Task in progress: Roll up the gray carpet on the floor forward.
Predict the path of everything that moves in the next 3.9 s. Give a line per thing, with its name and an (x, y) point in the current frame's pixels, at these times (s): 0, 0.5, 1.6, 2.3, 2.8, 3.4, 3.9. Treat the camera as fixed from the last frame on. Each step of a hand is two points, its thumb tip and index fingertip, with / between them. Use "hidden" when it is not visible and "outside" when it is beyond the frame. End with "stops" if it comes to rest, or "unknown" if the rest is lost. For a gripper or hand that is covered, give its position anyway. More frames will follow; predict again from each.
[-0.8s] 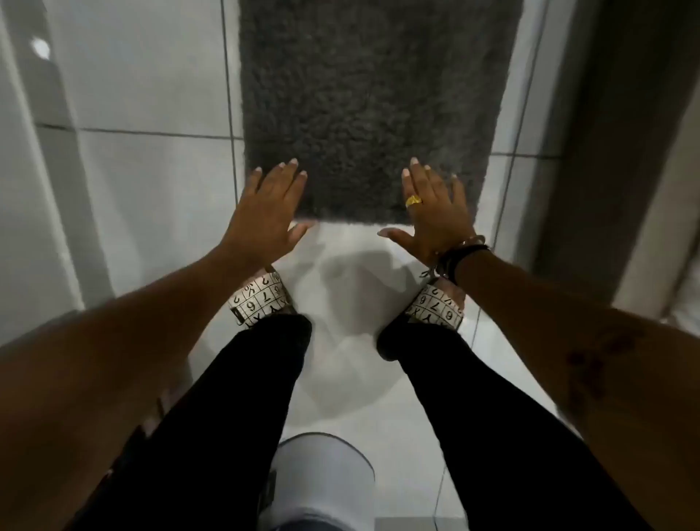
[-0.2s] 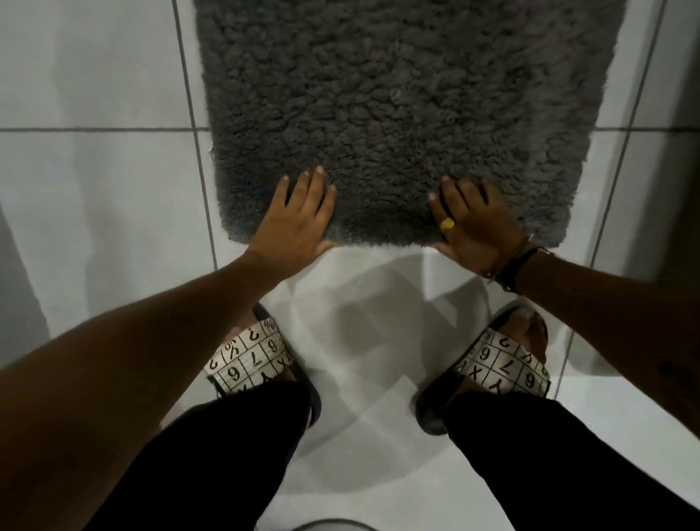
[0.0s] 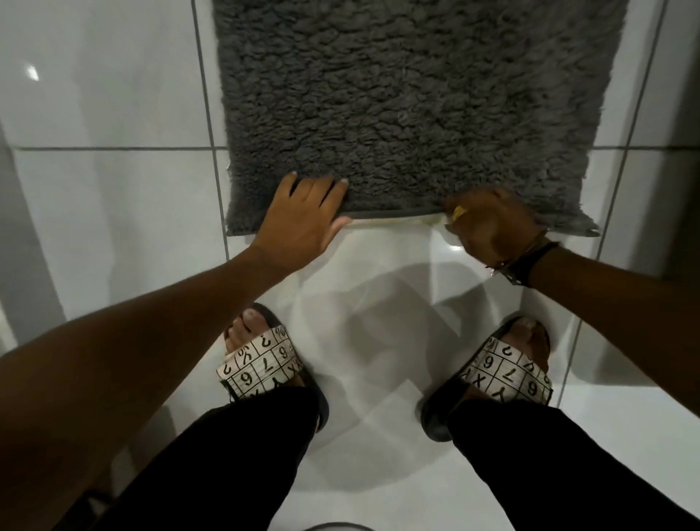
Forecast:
gray shaggy carpet with cream backing: (416, 115) (418, 43) outside outside outside outside outside
left hand: (343, 214)/(331, 178) (376, 171)/(365, 120) (394, 26)/outside outside outside outside outside
right hand: (461, 217)/(457, 204) (450, 142)/(462, 103) (412, 63)/(453, 12) outside outside outside outside

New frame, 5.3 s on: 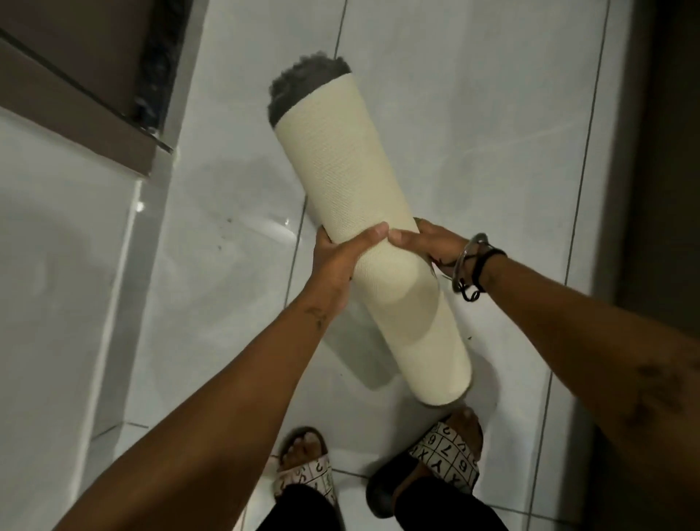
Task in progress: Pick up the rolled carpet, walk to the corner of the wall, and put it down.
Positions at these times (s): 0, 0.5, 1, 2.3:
gray shaggy carpet with cream backing: (370, 230) hidden hidden outside

